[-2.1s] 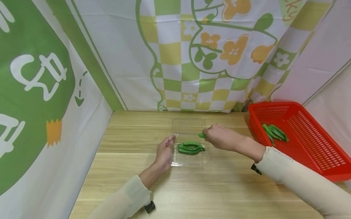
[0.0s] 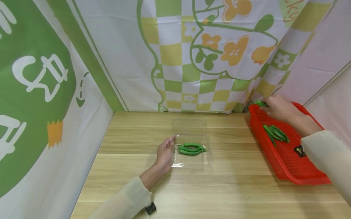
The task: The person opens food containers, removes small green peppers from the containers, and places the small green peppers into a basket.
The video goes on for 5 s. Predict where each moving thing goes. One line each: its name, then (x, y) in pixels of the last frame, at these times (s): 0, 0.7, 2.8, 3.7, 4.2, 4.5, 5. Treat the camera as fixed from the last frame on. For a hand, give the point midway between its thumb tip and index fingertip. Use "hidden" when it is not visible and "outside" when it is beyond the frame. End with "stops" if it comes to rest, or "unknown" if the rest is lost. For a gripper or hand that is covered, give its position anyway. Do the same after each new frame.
small green pepper: (261, 104) (273, 105) hidden hidden (281, 131) stops
right hand: (256, 110) (269, 110) unknown

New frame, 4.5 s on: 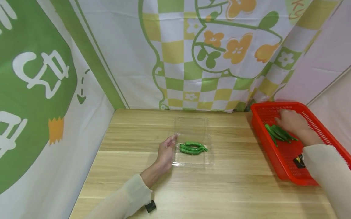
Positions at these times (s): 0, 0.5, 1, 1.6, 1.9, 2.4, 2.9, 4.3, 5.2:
small green pepper: (190, 148) (190, 148) (190, 148) (190, 148) (190, 148) (190, 148) (190, 148) (185, 147) (183, 148)
right hand: (271, 119) (249, 113) (235, 116) (222, 123) (215, 126) (205, 131) (196, 139) (185, 152) (184, 151)

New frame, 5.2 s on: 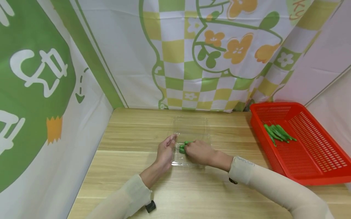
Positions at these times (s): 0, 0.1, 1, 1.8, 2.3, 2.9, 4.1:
small green pepper: (183, 147) (183, 147) (185, 147) (188, 145) (192, 141) (204, 133) (239, 114)
right hand: (183, 151) (184, 151) (188, 154) (191, 149) (191, 144) (202, 137) (236, 119)

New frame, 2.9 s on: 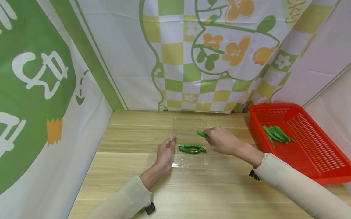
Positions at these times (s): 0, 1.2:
small green pepper: (203, 134) (237, 115)
right hand: (201, 138) (235, 120)

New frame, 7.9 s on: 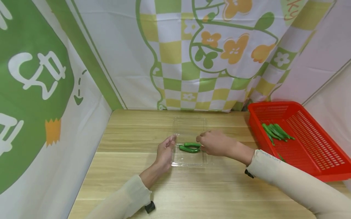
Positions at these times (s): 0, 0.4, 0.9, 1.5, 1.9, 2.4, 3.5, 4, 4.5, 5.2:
small green pepper: (190, 150) (190, 150) (190, 150) (181, 149) (180, 150) (183, 149) (185, 150) (186, 150) (189, 145) (196, 140)
right hand: (195, 145) (188, 150) (184, 151) (180, 149) (182, 151) (182, 150) (184, 151) (185, 152) (187, 148) (194, 144)

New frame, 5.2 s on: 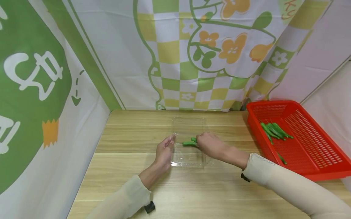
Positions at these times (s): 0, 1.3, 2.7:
small green pepper: (195, 140) (221, 124) (265, 113)
right hand: (193, 144) (219, 130) (259, 120)

